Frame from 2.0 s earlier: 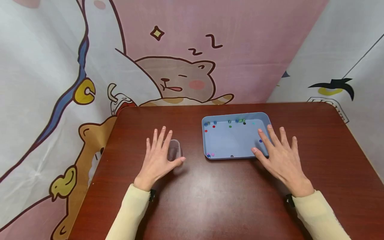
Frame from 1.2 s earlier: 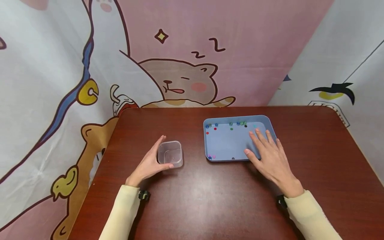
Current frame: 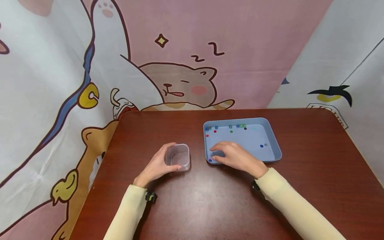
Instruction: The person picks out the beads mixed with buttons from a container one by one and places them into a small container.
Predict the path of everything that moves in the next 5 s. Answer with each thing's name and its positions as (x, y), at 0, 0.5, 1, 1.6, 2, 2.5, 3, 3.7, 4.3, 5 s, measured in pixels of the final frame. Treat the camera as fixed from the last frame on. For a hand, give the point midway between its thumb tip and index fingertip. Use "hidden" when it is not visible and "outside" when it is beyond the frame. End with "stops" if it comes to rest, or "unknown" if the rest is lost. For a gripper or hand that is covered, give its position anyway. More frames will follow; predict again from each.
blue glass bead: (210, 161) (210, 159) (209, 160) (209, 154) (200, 148) (184, 154) stops
right hand: (216, 155) (214, 160) (215, 161) (213, 154) (204, 150) (188, 155) (187, 158) (223, 151) (252, 135) (252, 126)

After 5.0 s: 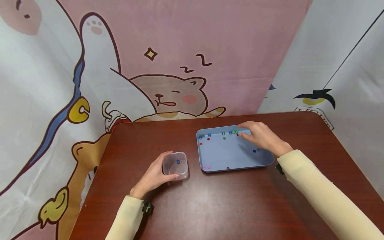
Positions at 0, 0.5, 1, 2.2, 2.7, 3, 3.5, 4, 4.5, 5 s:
green glass bead: (237, 132) (237, 132) (237, 132) (236, 133) (234, 128) (231, 128) (220, 134) (205, 142) (190, 151) (184, 159)
right hand: (243, 131) (240, 134) (240, 134) (241, 136) (239, 131) (235, 131) (225, 137) (209, 144) (194, 153) (187, 160)

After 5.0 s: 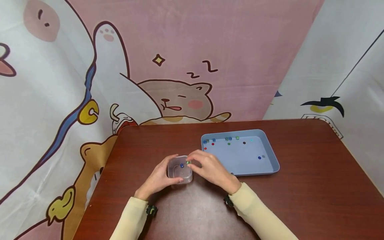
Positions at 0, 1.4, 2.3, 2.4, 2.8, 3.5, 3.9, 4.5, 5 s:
right hand: (191, 164) (230, 144) (243, 136) (243, 136) (242, 139) (242, 141) (241, 142) (241, 142) (240, 138)

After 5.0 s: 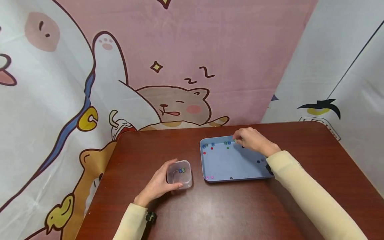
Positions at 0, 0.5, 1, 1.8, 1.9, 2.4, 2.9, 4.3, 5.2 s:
green glass bead: (235, 139) (231, 141) (220, 146) (199, 157) (198, 158) (190, 163) (185, 169) (188, 170) (188, 170)
right hand: (239, 141) (235, 143) (224, 149) (203, 159) (201, 161) (193, 166) (188, 170) (205, 162) (230, 145)

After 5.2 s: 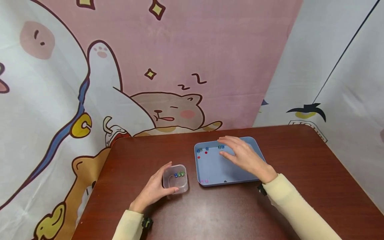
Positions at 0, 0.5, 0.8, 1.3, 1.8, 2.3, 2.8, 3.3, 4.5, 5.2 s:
blue glass bead: (223, 147) (223, 147) (223, 147) (223, 147) (223, 147) (223, 147) (223, 149) (223, 149) (229, 139) (224, 145)
right hand: (223, 148) (224, 145) (224, 145) (225, 147) (226, 148) (227, 150) (227, 151) (228, 151) (233, 141) (228, 146)

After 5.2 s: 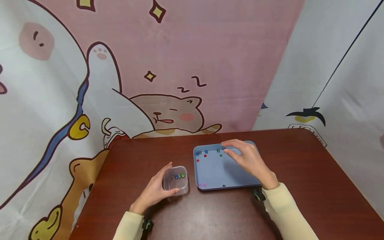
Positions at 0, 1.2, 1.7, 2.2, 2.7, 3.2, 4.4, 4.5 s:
blue glass bead: (224, 148) (187, 168) (185, 172) (188, 176) (178, 180) stops
right hand: (227, 149) (190, 169) (186, 173) (187, 177) (187, 177) (200, 164) (223, 149) (223, 149)

